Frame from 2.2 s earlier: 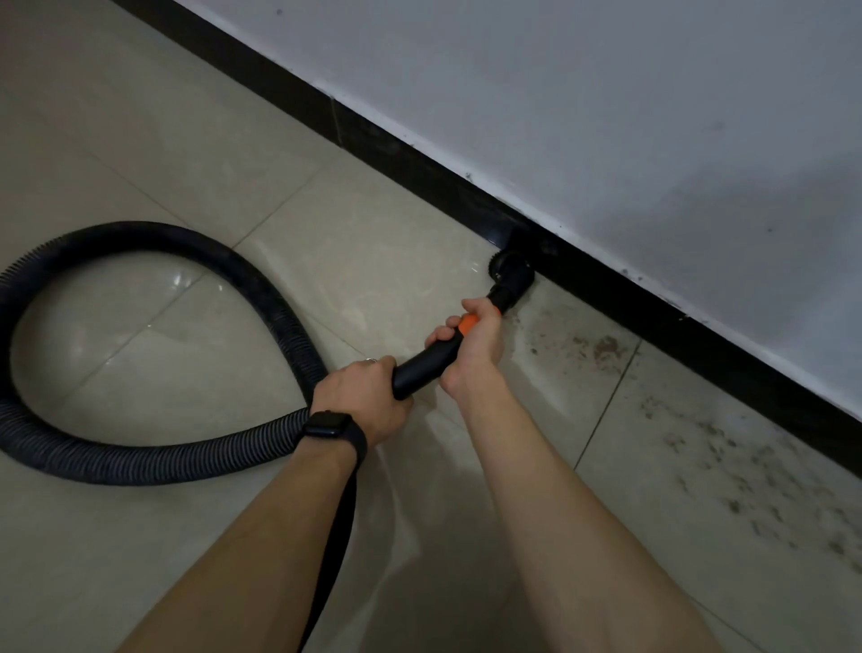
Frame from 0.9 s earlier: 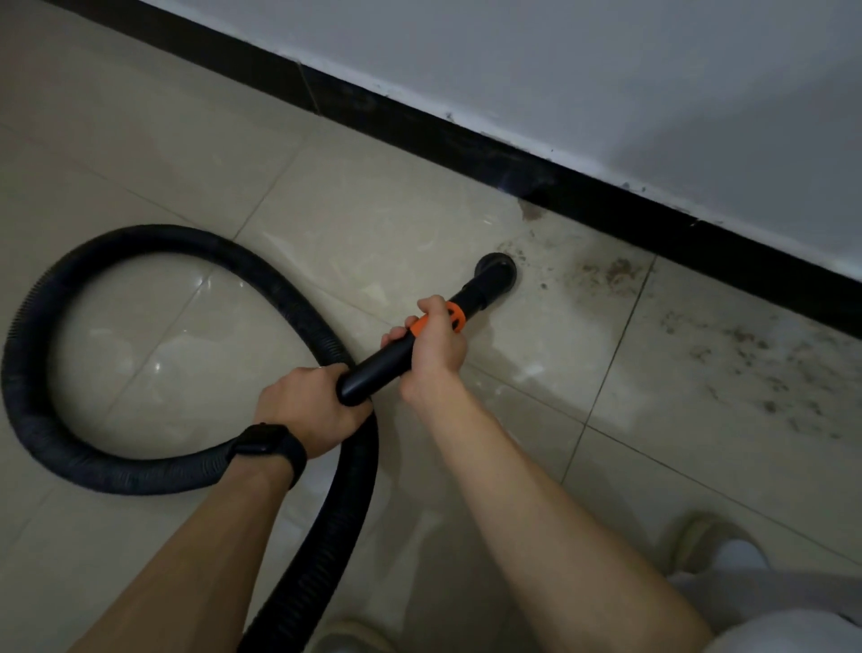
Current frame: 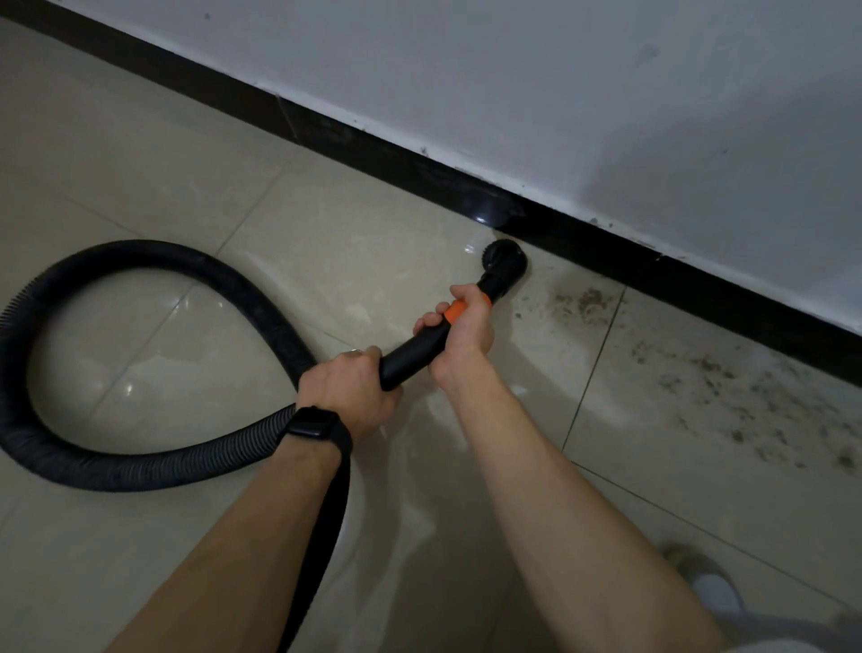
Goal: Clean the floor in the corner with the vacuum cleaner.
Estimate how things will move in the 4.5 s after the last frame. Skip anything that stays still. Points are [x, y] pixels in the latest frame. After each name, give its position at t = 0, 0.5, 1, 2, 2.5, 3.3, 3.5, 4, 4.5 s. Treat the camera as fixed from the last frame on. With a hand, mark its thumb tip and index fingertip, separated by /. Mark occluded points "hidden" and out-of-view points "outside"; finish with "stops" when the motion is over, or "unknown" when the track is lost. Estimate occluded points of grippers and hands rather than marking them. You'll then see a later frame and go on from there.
black vacuum hose with orange-trimmed handle and brush nozzle: [412, 354] [405, 338] [364, 368] [382, 388] [375, 419] [414, 388] [398, 411] [456, 365] [408, 338]
left hand: [397, 375]/[380, 368] [395, 360]/[382, 359] [359, 403]/[349, 403] [362, 412]/[345, 401] [358, 441]/[341, 433] [396, 414]/[382, 409] [379, 442]/[368, 437] [438, 387]/[423, 380] [396, 365]/[381, 357]
right hand: [437, 292]/[443, 301] [429, 279]/[437, 284] [393, 290]/[400, 293] [422, 327]/[433, 328] [426, 361]/[436, 362] [455, 324]/[465, 326] [442, 347]/[452, 350] [499, 300]/[505, 305] [439, 270]/[446, 270]

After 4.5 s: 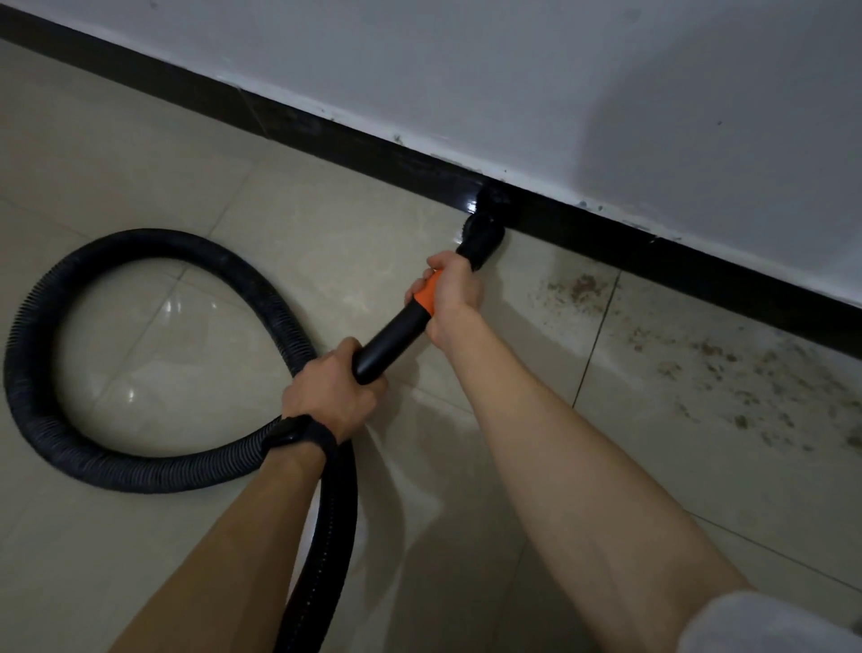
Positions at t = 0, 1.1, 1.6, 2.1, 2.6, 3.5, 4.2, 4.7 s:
black vacuum hose with orange-trimmed handle and brush nozzle: [391, 342] [406, 417] [411, 435] [439, 433] [446, 401] [407, 374] [470, 415] [480, 402]
left hand: [380, 372]/[364, 363] [384, 446]/[376, 429] [395, 458]/[382, 443] [432, 453]/[407, 445] [436, 423]/[416, 419] [404, 401]/[377, 388] [456, 439]/[435, 417] [470, 423]/[450, 402]
right hand: [420, 268]/[427, 268] [452, 351]/[463, 357] [461, 369]/[471, 372] [488, 366]/[499, 371] [490, 332]/[497, 334] [430, 306]/[439, 306] [508, 355]/[515, 360] [515, 340]/[520, 343]

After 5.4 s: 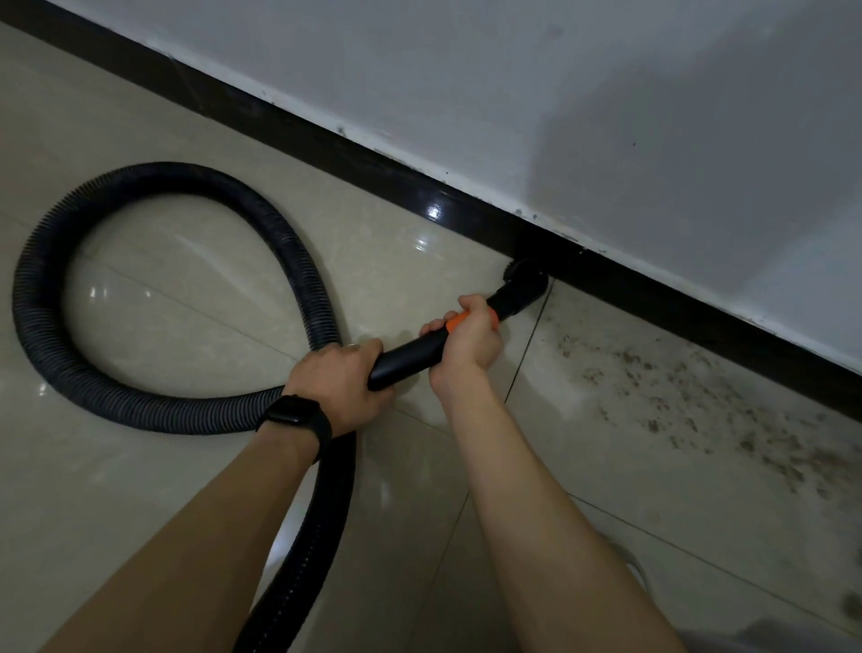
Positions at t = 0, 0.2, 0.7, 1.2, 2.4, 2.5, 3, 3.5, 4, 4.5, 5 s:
black vacuum hose with orange-trimmed handle and brush nozzle: [408, 358] [379, 351] [375, 395] [396, 414] [423, 367] [406, 365] [390, 381] [430, 448] [457, 419] [483, 386] [416, 360]
left hand: [392, 377]/[378, 362] [369, 373]/[360, 364] [359, 418]/[349, 405] [377, 432]/[371, 410] [404, 386]/[394, 371] [389, 385]/[380, 373] [373, 409]/[367, 399] [404, 470]/[398, 452] [433, 438]/[422, 417] [481, 412]/[447, 384] [419, 381]/[381, 379]
right hand: [447, 306]/[454, 310] [419, 294]/[426, 298] [419, 339]/[429, 343] [445, 362]/[452, 368] [458, 314]/[465, 317] [441, 309]/[449, 313] [436, 325]/[445, 331] [474, 396]/[483, 401] [491, 366]/[500, 365] [515, 331]/[525, 339] [446, 301]/[453, 309]

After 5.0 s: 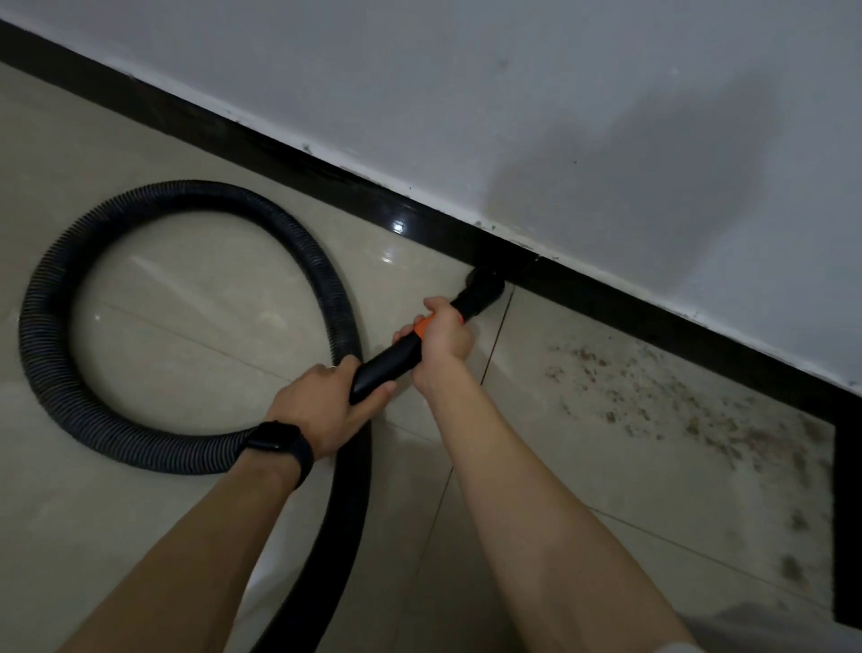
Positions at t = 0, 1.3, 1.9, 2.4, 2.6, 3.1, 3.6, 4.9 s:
black vacuum hose with orange-trimmed handle and brush nozzle: [388, 365] [373, 427] [436, 479] [446, 452] [450, 445] [474, 413] [459, 385] [454, 507]
left hand: [392, 383]/[355, 385] [373, 449]/[326, 422] [442, 505]/[396, 489] [452, 475]/[410, 459] [458, 465]/[418, 450] [482, 433]/[441, 419] [471, 404]/[429, 397] [456, 532]/[420, 493]
right hand: [414, 307]/[421, 314] [440, 393]/[437, 400] [489, 435]/[494, 442] [490, 404]/[494, 408] [491, 393]/[496, 398] [508, 362]/[511, 366] [491, 335]/[495, 340] [514, 474]/[517, 480]

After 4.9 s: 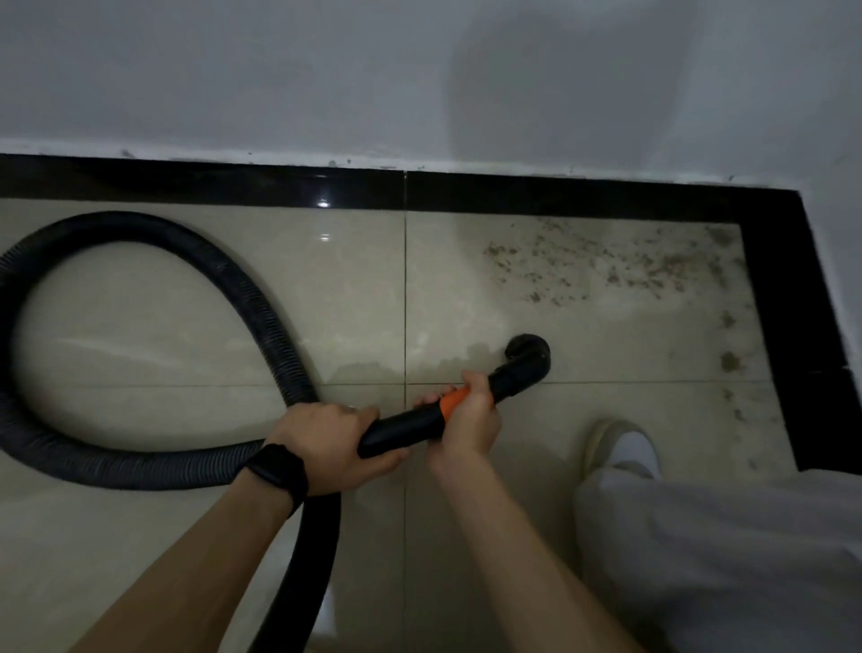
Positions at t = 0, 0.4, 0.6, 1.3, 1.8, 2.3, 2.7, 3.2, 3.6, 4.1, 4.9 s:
black vacuum hose with orange-trimmed handle and brush nozzle: [403, 428] [442, 425] [439, 446] [481, 408] [439, 399] [421, 387] [418, 373] [426, 340] [420, 316] [388, 351] [450, 384]
left hand: [406, 447]/[368, 429] [450, 447]/[410, 434] [445, 465]/[406, 443] [489, 426]/[446, 416] [448, 416]/[409, 413] [429, 403]/[392, 401] [427, 387]/[390, 389] [434, 354]/[398, 355] [429, 327]/[396, 333] [388, 369]/[365, 351] [447, 411]/[426, 382]
right hand: [449, 379]/[455, 383] [483, 372]/[490, 381] [493, 403]/[494, 410] [520, 363]/[528, 371] [472, 344]/[479, 347] [447, 328]/[452, 329] [442, 313]/[447, 315] [443, 283]/[449, 284] [437, 260]/[442, 262] [417, 290]/[423, 295] [476, 331]/[481, 337]

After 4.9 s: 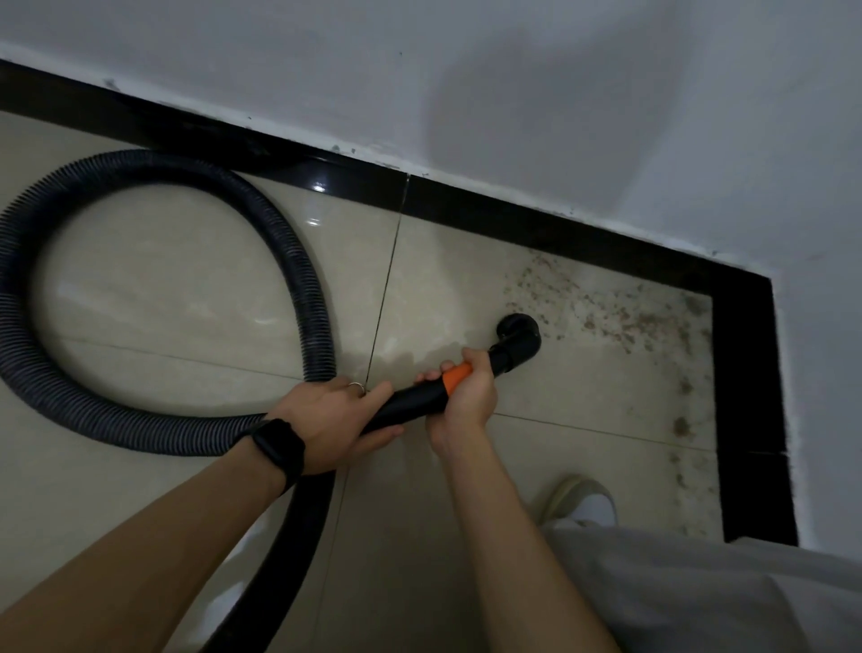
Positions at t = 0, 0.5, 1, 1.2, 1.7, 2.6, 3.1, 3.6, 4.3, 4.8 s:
black vacuum hose with orange-trimmed handle and brush nozzle: [411, 401] [415, 375] [426, 353] [431, 340] [379, 325] [431, 405] [439, 391] [448, 367] [459, 325] [407, 333]
left hand: [402, 430]/[386, 395] [407, 401]/[387, 371] [422, 374]/[404, 342] [426, 363]/[402, 340] [381, 345]/[355, 329] [428, 431]/[409, 395] [437, 414]/[420, 379] [446, 391]/[426, 360] [462, 341]/[438, 322] [412, 352]/[385, 339]
right hand: [448, 352]/[452, 359] [448, 325]/[452, 331] [456, 304]/[459, 310] [459, 293]/[465, 298] [407, 269]/[411, 274] [477, 354]/[485, 368] [474, 342]/[486, 352] [479, 319]/[492, 328] [486, 276]/[497, 286] [441, 279]/[451, 290]

